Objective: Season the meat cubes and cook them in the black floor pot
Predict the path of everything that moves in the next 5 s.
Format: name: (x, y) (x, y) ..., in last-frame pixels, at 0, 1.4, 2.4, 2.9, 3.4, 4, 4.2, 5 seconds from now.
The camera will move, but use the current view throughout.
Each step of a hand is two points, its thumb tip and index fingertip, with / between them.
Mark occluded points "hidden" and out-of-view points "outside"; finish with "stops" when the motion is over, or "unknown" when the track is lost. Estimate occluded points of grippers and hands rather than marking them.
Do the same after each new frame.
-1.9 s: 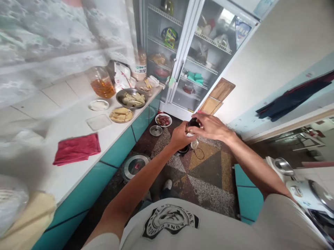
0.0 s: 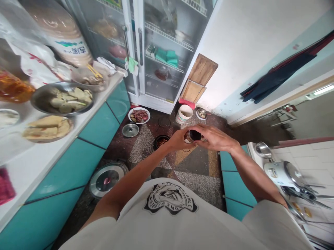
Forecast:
clear spice jar: (191, 137) (182, 132) (178, 129) (179, 123) (178, 107) (173, 105) (170, 108) (165, 116)
black jar lid: (195, 135) (194, 134) (190, 120) (191, 110) (201, 96) (197, 102) (192, 100) (188, 107)
round foil jar seal: hidden (183, 128) (179, 125) (176, 113) (179, 94) (174, 94) (170, 96) (168, 107)
left hand: (196, 145)/(194, 133) (189, 139)/(184, 130) (186, 129)/(176, 123) (178, 115)/(178, 116) (185, 100)/(170, 91) (181, 98)/(167, 97) (175, 102)/(165, 95) (178, 112)/(162, 103)
right hand: (193, 142)/(185, 131) (196, 126)/(192, 128) (185, 122)/(182, 121) (186, 112)/(179, 110) (192, 94)/(187, 96) (188, 101)/(184, 104) (183, 100)/(180, 103) (181, 108)/(181, 111)

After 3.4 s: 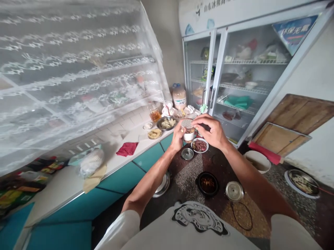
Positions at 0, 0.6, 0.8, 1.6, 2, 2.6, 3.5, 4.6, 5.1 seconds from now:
clear spice jar: (188, 133) (181, 129) (181, 131) (180, 136) (180, 137) (182, 144) (193, 153) (200, 171) (202, 185)
black jar lid: (205, 128) (194, 130) (194, 129) (193, 134) (199, 130) (196, 133) (208, 157) hidden hidden
round foil jar seal: (187, 124) (180, 122) (181, 123) (181, 130) (183, 132) (187, 142) (201, 147) (204, 163) (205, 177)
left hand: (186, 127)/(192, 122) (180, 124)/(185, 125) (179, 126)/(185, 124) (186, 136)/(184, 128) (184, 139)/(183, 129) (189, 150)/(188, 133) (195, 159)/(197, 148) (203, 177)/(203, 166) (203, 190)/(204, 179)
right hand: (195, 125)/(191, 125) (186, 127)/(183, 128) (188, 127)/(184, 128) (187, 132)/(186, 135) (191, 129)/(187, 129) (188, 135)/(187, 135) (205, 153)/(202, 152) (202, 170)/(201, 170) (202, 184)/(202, 183)

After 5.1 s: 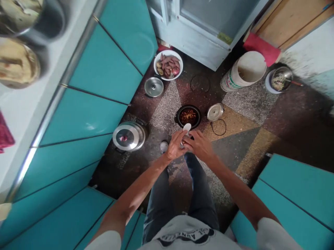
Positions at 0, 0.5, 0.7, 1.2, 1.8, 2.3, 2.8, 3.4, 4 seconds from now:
clear spice jar: (184, 142) (178, 136) (176, 135) (179, 130) (172, 125) (175, 121) (177, 117) (177, 117) (181, 120)
black jar lid: hidden hidden hidden (188, 131) (193, 118) (195, 121) (196, 123) stops
round foil jar seal: (187, 128) (181, 124) (179, 124) (180, 122) (170, 116) (173, 112) (176, 109) (176, 109) (181, 111)
small tan spice piece: hidden hidden hidden (183, 130) (190, 117) (192, 118) (194, 120) (192, 120) hidden
left hand: (187, 145)/(186, 131) (181, 139)/(181, 127) (180, 138)/(179, 126) (180, 132)/(179, 123) (175, 126)/(170, 118) (178, 122)/(174, 114) (181, 119)/(176, 111) (181, 119)/(176, 110) (184, 121)/(181, 113)
right hand: (185, 143)/(184, 139) (178, 137)/(177, 134) (177, 136)/(176, 134) (184, 130)/(184, 129) (191, 117)/(190, 116) (193, 120)/(192, 118) (193, 121)/(194, 120) (193, 122)/(193, 120) (191, 122)/(191, 120)

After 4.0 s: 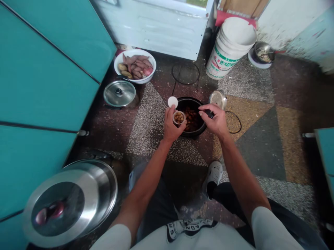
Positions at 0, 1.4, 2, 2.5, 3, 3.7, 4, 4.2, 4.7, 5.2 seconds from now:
clear spice jar: (178, 119) (183, 120) (168, 114) (166, 113) (170, 116) (166, 115) (165, 114) (170, 116) (167, 129) (173, 135)
black jar lid: (209, 114) hidden (202, 113) (191, 108) (204, 110) (212, 120) (213, 121) (215, 121) (217, 116) (253, 121)
round foil jar seal: (173, 102) (178, 104) (159, 100) (158, 99) (163, 100) (157, 100) (161, 104) (163, 104) (158, 111) (152, 106)
left hand: (186, 120)/(174, 105) (187, 123)/(180, 107) (176, 115)/(164, 102) (174, 115)/(161, 101) (178, 117)/(165, 102) (177, 116)/(160, 102) (174, 114)/(162, 104) (178, 117)/(166, 105) (176, 131)/(160, 115) (186, 134)/(156, 109)
right hand: (200, 112)/(198, 110) (187, 126)/(181, 122) (194, 114)/(192, 111) (187, 108)/(185, 105) (197, 108)/(195, 105) (204, 117)/(203, 116) (206, 118)/(204, 117) (208, 117)/(206, 117) (223, 104)/(212, 112) (247, 109)/(238, 121)

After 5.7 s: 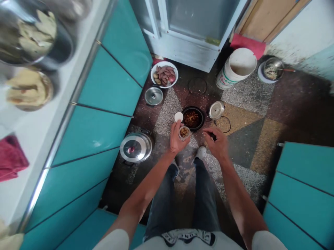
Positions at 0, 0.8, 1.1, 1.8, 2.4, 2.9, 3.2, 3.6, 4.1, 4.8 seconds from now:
clear spice jar: (184, 133) (188, 127) (188, 127) (188, 128) (185, 128) (181, 131) (178, 143) (176, 184) hidden hidden
black jar lid: (212, 136) hidden hidden hidden (211, 126) (217, 123) (232, 132) hidden hidden hidden
round foil jar seal: (178, 117) (185, 109) (185, 109) (186, 110) (180, 111) (174, 111) (165, 113) (100, 134) hidden hidden
left hand: (189, 135)/(180, 120) (193, 129)/(186, 112) (193, 130)/(186, 112) (194, 132)/(187, 114) (191, 130)/(182, 114) (189, 134)/(175, 114) (192, 144)/(168, 119) (212, 176)/(118, 142) unknown
right hand: (204, 132)/(201, 131) (192, 124)/(188, 123) (192, 124)/(190, 125) (190, 127)/(189, 127) (203, 124)/(202, 123) (210, 119)/(208, 119) (234, 114)/(228, 119) unknown

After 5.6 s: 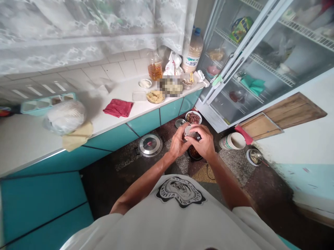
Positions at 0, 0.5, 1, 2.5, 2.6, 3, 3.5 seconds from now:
clear spice jar: (187, 134) (181, 134) (176, 133) (150, 100) (144, 94) (115, 85) (86, 77)
black jar lid: (198, 137) (191, 126) (178, 126) (159, 94) (151, 86) (117, 74) (90, 66)
left hand: (194, 139)/(189, 124) (190, 137)/(185, 124) (183, 136)/(180, 121) (160, 102)/(154, 90) (154, 98)/(146, 88) (125, 89)/(120, 79) (98, 80)/(96, 72)
right hand: (186, 136)/(188, 133) (182, 125)/(184, 120) (173, 125)/(174, 115) (154, 89)/(164, 93) (146, 82)/(155, 85) (112, 81)/(110, 72) (86, 71)/(86, 66)

